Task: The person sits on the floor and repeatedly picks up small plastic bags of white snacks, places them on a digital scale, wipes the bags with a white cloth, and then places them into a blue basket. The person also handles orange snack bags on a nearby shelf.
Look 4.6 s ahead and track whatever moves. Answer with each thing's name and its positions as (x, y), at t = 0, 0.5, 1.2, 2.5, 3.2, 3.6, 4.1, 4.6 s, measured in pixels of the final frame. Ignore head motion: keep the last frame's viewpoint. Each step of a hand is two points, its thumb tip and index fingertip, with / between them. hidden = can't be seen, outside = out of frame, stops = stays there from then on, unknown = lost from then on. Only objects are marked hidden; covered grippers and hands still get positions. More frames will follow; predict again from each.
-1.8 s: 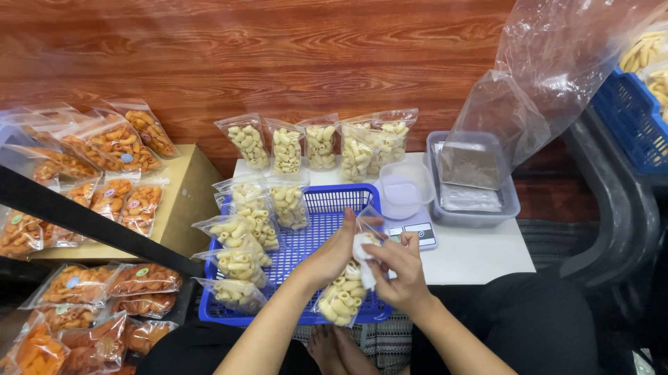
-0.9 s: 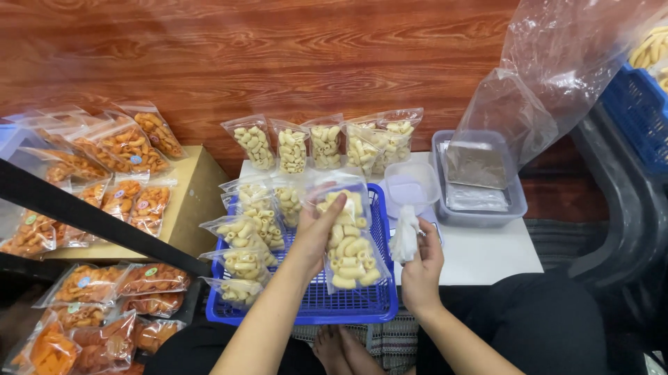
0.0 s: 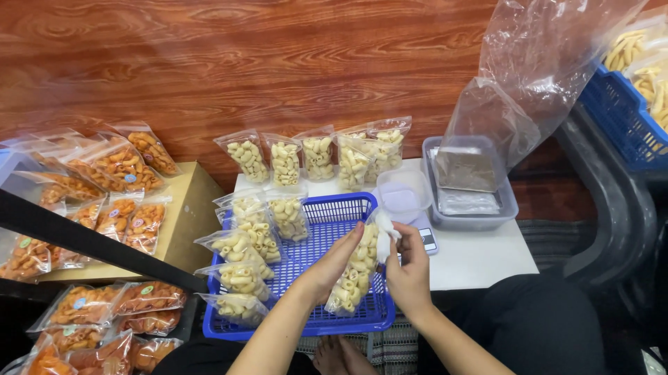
white cloth: (385, 237) (371, 253) (380, 237) (387, 240) (447, 267) stops
small bag of white snacks: (357, 266) (350, 263) (354, 263) (347, 279) (350, 253) (341, 271) (283, 240) (278, 232)
left hand: (359, 226)/(380, 231) (362, 233)/(371, 225) (354, 226)/(374, 230) (370, 265)/(383, 245) (369, 239)/(362, 223) (352, 258)/(354, 238) (193, 184)/(193, 177) (206, 184)/(205, 175)
right hand: (388, 244)/(388, 226) (375, 260)/(375, 243) (387, 247)/(385, 230) (394, 242)/(385, 231) (445, 251)/(438, 239) (398, 238)/(381, 235) (300, 229)/(296, 224) (297, 220)/(293, 212)

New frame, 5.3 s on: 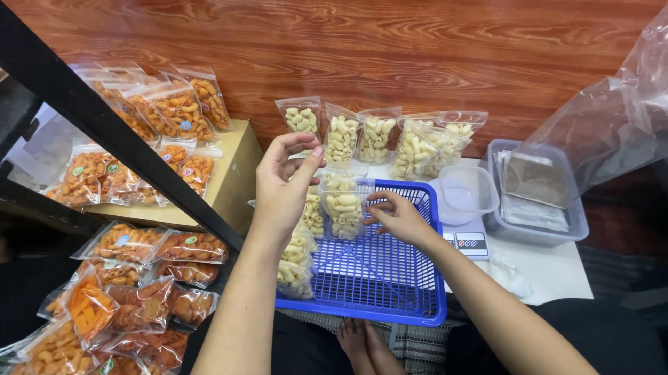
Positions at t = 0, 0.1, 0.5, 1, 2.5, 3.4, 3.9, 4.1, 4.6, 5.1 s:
small bag of white snacks: (415, 151) (415, 151) (415, 151) (413, 152) (500, 168) (506, 184) (493, 185) (494, 194) (486, 188) (483, 305)
left hand: (320, 150)/(313, 138) (321, 150)/(314, 138) (325, 155)/(316, 141) (332, 161)/(323, 146) (375, 200)/(374, 185) (423, 175)/(410, 163) (411, 152)/(397, 139) (403, 154)/(398, 142) (403, 159)/(398, 143) (402, 172)/(400, 148)
right hand: (372, 210)/(368, 198) (376, 215)/(369, 200) (407, 180)/(398, 172) (434, 146)/(433, 137) (544, 153)/(540, 146) (535, 175)/(530, 167) (512, 175)/(507, 170) (511, 197)/(506, 190) (492, 206)/(482, 196) (496, 224)/(486, 199)

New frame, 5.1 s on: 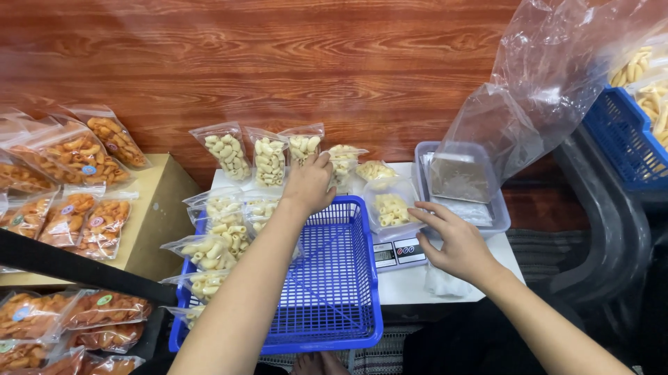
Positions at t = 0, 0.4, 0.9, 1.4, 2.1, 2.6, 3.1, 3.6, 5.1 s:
small bag of white snacks: (391, 208) (391, 208) (391, 208) (391, 208) (391, 208) (391, 208) (391, 208) (391, 208) (416, 301)
small bag of white snacks: (377, 172) (377, 172) (364, 174) (362, 191) (305, 292) stops
small clear plastic tub: (392, 207) (392, 207) (392, 207) (392, 207) (392, 207) (403, 290) (404, 216) (392, 209) (392, 224)
left hand: (333, 190)/(328, 166) (330, 197)/(329, 168) (333, 200)/(332, 171) (330, 201)/(331, 181) (313, 209)/(313, 204) (362, 234)/(369, 215) (383, 295)/(377, 268) (377, 295)/(374, 269) (394, 306)/(401, 248)
right hand: (421, 235)/(408, 212) (399, 175)/(392, 163) (358, 198)/(371, 169) (374, 210)/(382, 181) outside (425, 295)/(413, 270) (427, 196)/(415, 186) (401, 196)/(404, 190) (433, 303)/(427, 266)

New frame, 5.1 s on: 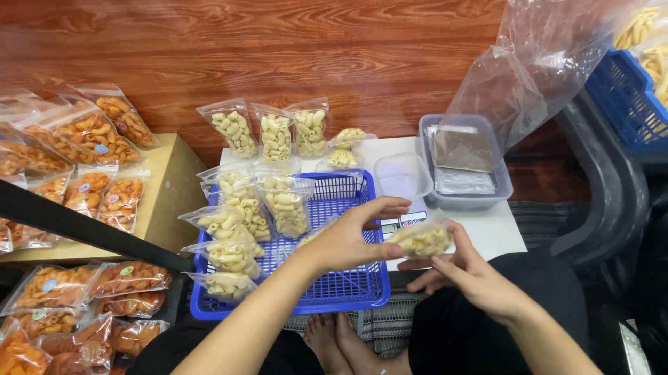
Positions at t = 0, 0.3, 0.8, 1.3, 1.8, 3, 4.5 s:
small bag of white snacks: (422, 241) (400, 223) (370, 222) (413, 188) (510, 230) (478, 239) (478, 239)
small bag of white snacks: (313, 240) (313, 240) (313, 240) (324, 241) (318, 245) (378, 178) (401, 156)
left hand: (401, 255)/(407, 206) (403, 231)/(402, 202) (379, 223)/(370, 200) (344, 244)/(328, 229) (333, 245)/(337, 225) (365, 192)/(334, 142) (343, 174)/(328, 148)
right hand: (436, 257)/(430, 225) (414, 250)/(403, 230) (378, 242)/(384, 211) (439, 196)/(448, 192) (540, 229)/(554, 234) (452, 219)/(432, 204) (415, 145)/(415, 113)

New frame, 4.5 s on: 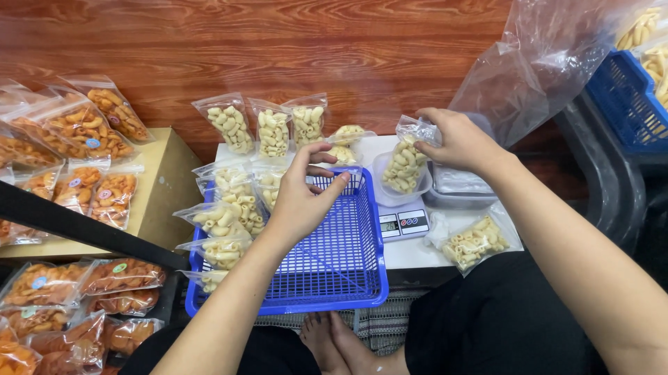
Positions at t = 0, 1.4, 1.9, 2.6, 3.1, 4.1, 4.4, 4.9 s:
white cloth: (435, 233) (435, 233) (435, 233) (437, 185) (375, 201) (407, 180) (395, 185) (383, 187)
small bag of white snacks: (408, 159) (409, 145) (354, 173) (351, 208) (355, 237) (350, 220) (354, 229) (359, 224)
left hand: (347, 176)/(331, 148) (346, 184)/(338, 154) (384, 200)/(348, 165) (375, 208)/(352, 172) (388, 242)/(376, 208) (371, 231)/(371, 175) (382, 235)/(376, 186) (385, 194)/(364, 154)
right hand: (420, 146)/(420, 113) (422, 123)/(417, 116) (437, 181)/(433, 176) (443, 204)/(438, 186) (381, 215)/(378, 199) (410, 188)/(406, 179) (397, 191)/(393, 181) (380, 198)/(378, 180)

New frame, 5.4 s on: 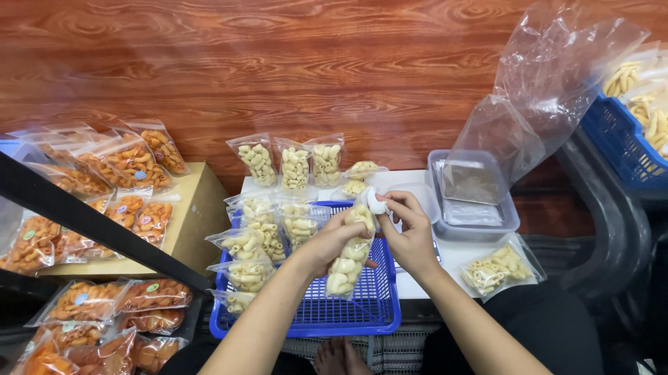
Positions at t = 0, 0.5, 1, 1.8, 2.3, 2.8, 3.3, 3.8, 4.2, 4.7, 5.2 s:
white cloth: (374, 201) (366, 200) (334, 262) (349, 218) (349, 238) (348, 314) (403, 216) (370, 207) (380, 186) (387, 201) (388, 203)
small bag of white snacks: (352, 248) (338, 230) (330, 222) (332, 239) (336, 224) (339, 223) (361, 216) (362, 227) (356, 229) (358, 228) (360, 234)
left hand: (369, 236)/(375, 215) (352, 218)/(356, 191) (335, 185)/(345, 165) (307, 178)/(358, 183) (339, 193)/(345, 170) (334, 182)/(331, 175) (366, 203)/(361, 199) (361, 189)/(371, 183) (383, 235)/(366, 190) (386, 219)/(374, 186) (351, 182)/(357, 194)
right hand: (376, 211)/(374, 196) (368, 213)/(363, 198) (343, 277)/(331, 253) (355, 226)/(344, 211) (354, 256)/(348, 228) (357, 326)/(346, 308) (404, 229)/(400, 208) (373, 217)/(368, 198) (383, 195)/(377, 180) (392, 214)/(385, 201) (391, 215)/(384, 199)

